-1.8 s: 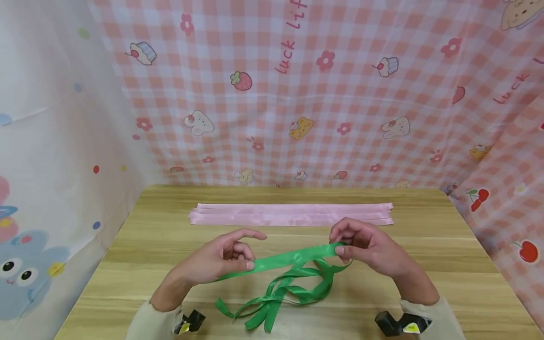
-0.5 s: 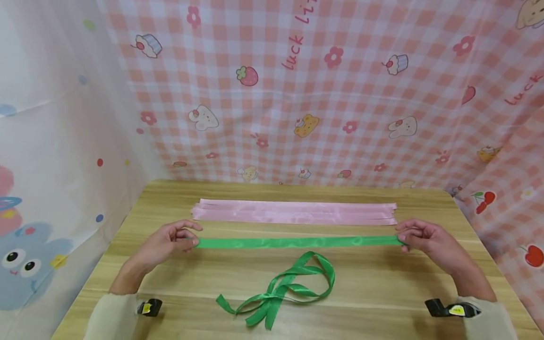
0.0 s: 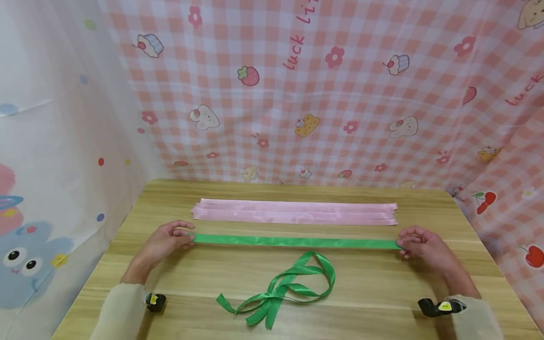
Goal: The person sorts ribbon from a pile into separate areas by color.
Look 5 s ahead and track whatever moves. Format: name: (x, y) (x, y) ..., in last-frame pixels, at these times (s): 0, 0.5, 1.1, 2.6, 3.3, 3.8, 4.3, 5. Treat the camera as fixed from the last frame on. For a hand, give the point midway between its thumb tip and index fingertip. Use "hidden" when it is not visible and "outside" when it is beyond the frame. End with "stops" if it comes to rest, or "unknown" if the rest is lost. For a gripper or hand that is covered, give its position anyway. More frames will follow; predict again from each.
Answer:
green satin ribbon: (303, 258) (303, 258) (303, 258) (309, 259) (303, 251) (302, 247) (295, 241) (295, 240)
left hand: (197, 230) (198, 230) (197, 230) (299, 242) (282, 237) (256, 231) (217, 225) (192, 225)
right hand: (391, 237) (390, 238) (390, 239) (305, 256) (311, 243) (327, 240) (362, 239) (397, 235)

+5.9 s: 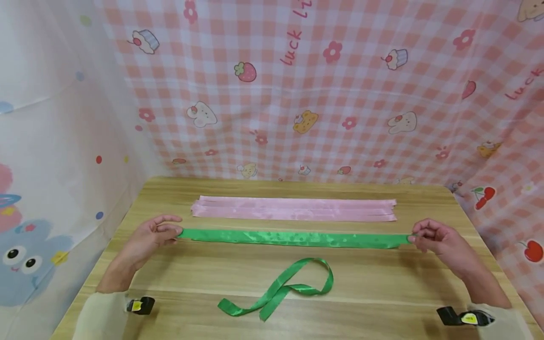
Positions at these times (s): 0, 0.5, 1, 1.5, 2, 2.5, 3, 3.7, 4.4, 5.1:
green satin ribbon: (295, 237) (295, 242) (295, 247) stops
green satin ribbon: (313, 260) (313, 260) (313, 260) (313, 260) (313, 260) (313, 260) (313, 260) (303, 254) (296, 253) (301, 248)
left hand: (186, 223) (188, 229) (194, 233) (194, 234) (194, 234) (191, 230) (254, 250) (291, 246) (252, 241) (212, 235)
right hand: (403, 232) (398, 235) (396, 241) (394, 241) (393, 240) (395, 237) (326, 257) (305, 247) (332, 246) (379, 241)

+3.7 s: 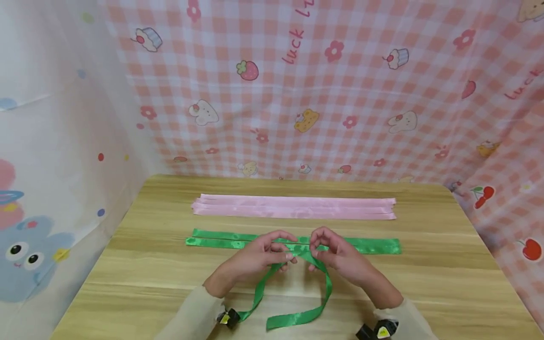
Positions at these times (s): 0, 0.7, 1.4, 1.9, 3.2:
left hand: (292, 244) (254, 238) (213, 233) (197, 232) (193, 240)
right hand: (306, 245) (333, 244) (379, 239) (397, 239) (396, 252)

